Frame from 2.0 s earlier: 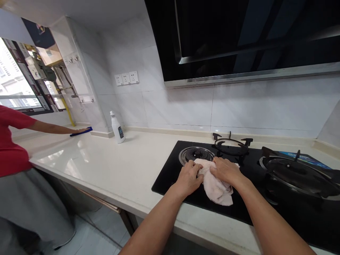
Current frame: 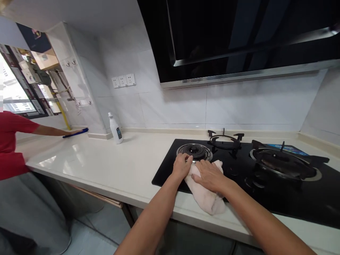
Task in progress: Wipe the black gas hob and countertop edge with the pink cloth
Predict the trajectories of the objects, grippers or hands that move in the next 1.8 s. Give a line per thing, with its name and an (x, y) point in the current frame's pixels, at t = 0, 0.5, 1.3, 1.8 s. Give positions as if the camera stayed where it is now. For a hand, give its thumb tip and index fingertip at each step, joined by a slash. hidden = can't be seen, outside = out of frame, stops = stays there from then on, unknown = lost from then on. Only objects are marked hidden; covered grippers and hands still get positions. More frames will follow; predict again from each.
pink cloth: (206, 189) (223, 206) (204, 210) (213, 213)
left hand: (190, 157)/(190, 161) (193, 160)/(193, 163) (193, 164)/(194, 166) (208, 184)/(207, 175)
right hand: (194, 177)/(198, 173) (231, 209)/(224, 200) (199, 208)/(196, 194) (214, 205)/(209, 187)

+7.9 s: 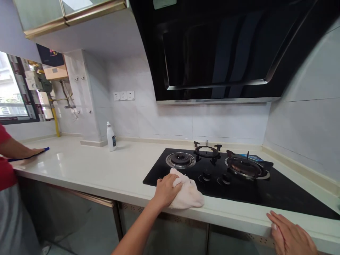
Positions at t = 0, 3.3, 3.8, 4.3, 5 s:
pink cloth: (184, 191) (193, 188) stops
left hand: (178, 184)/(179, 180) (193, 180)/(190, 177) stops

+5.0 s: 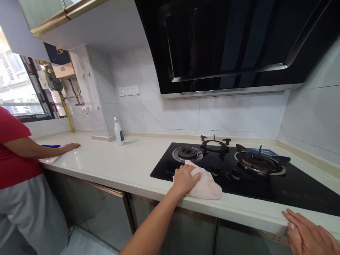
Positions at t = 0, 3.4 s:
left hand: (199, 175)/(196, 170) (195, 185)/(193, 176)

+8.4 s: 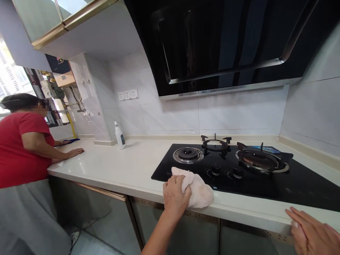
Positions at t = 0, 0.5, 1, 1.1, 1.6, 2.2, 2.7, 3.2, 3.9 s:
pink cloth: (192, 189) (207, 194) (207, 193) (207, 194) (205, 193) (205, 193) (205, 194) (164, 183) (227, 201)
left hand: (185, 187)/(186, 178) (199, 192)/(199, 182) (199, 192)/(198, 181) (198, 192)/(197, 181) (197, 193)/(197, 181) (197, 193)/(197, 182) (196, 193)/(196, 182) (156, 181)/(156, 174) (218, 199)/(218, 189)

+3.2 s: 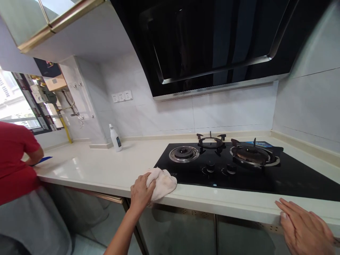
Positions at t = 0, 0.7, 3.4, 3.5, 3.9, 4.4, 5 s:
pink cloth: (160, 183) (221, 197) (211, 196) (211, 196) (212, 196) (201, 193) (211, 191)
left hand: (152, 182)/(152, 175) (212, 196)/(212, 186) (202, 194)/(202, 182) (202, 194)/(202, 182) (202, 193)/(202, 183) (202, 191)/(202, 183) (213, 212)/(212, 191)

